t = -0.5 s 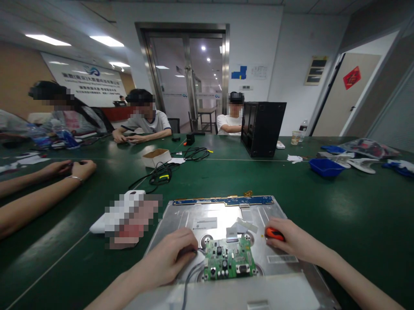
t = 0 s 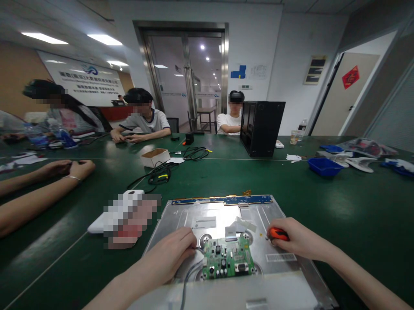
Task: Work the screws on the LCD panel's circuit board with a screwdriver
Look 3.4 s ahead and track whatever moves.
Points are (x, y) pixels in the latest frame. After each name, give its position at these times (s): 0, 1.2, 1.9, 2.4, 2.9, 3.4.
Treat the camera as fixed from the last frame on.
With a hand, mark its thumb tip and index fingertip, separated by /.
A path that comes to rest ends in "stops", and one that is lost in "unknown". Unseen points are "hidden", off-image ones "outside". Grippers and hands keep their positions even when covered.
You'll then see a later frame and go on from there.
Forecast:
orange and black screwdriver: (278, 234) (217, 215) (257, 239) (257, 234) (257, 228) (271, 262)
green circuit board with grey cables: (228, 257) (228, 257) (228, 258) (227, 256) (224, 230) (229, 258)
left hand: (190, 247)/(192, 254) (199, 223)/(198, 227) (196, 236)/(199, 232) (199, 252)/(207, 244) (202, 237)/(204, 248) (199, 266)/(208, 246)
right hand: (275, 242)/(272, 243) (217, 222)/(216, 223) (253, 240)/(239, 232) unknown

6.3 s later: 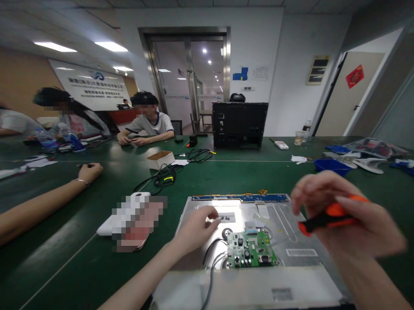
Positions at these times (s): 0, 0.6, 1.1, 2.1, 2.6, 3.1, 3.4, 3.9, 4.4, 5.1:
orange and black screwdriver: (327, 217) (255, 207) (251, 207) (252, 203) (251, 203) (250, 200) (251, 197) (252, 192) (246, 205) (242, 202)
left hand: (218, 221)/(218, 222) (223, 220)/(221, 217) (218, 218)/(219, 220) (228, 234)/(231, 235) (229, 235)/(231, 236) (229, 234)/(232, 236) (229, 235)/(231, 235) (230, 235)/(230, 235) stops
right hand: (330, 209)/(302, 209) (255, 192)/(251, 201) (253, 193)/(249, 200) (256, 190)/(253, 197) (255, 188)/(253, 197) (256, 185)/(253, 196) unknown

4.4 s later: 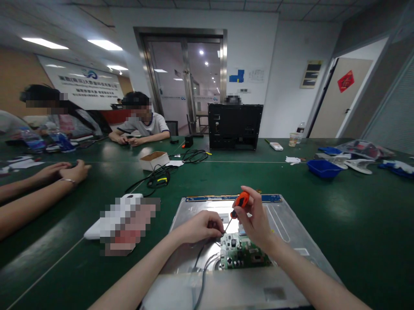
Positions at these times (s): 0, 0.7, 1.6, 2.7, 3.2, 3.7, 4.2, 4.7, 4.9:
orange and black screwdriver: (238, 206) (234, 204) (221, 202) (227, 207) stops
right hand: (235, 206)/(240, 190) (232, 204)/(235, 189) (221, 209)/(217, 188) (226, 212)/(223, 189) stops

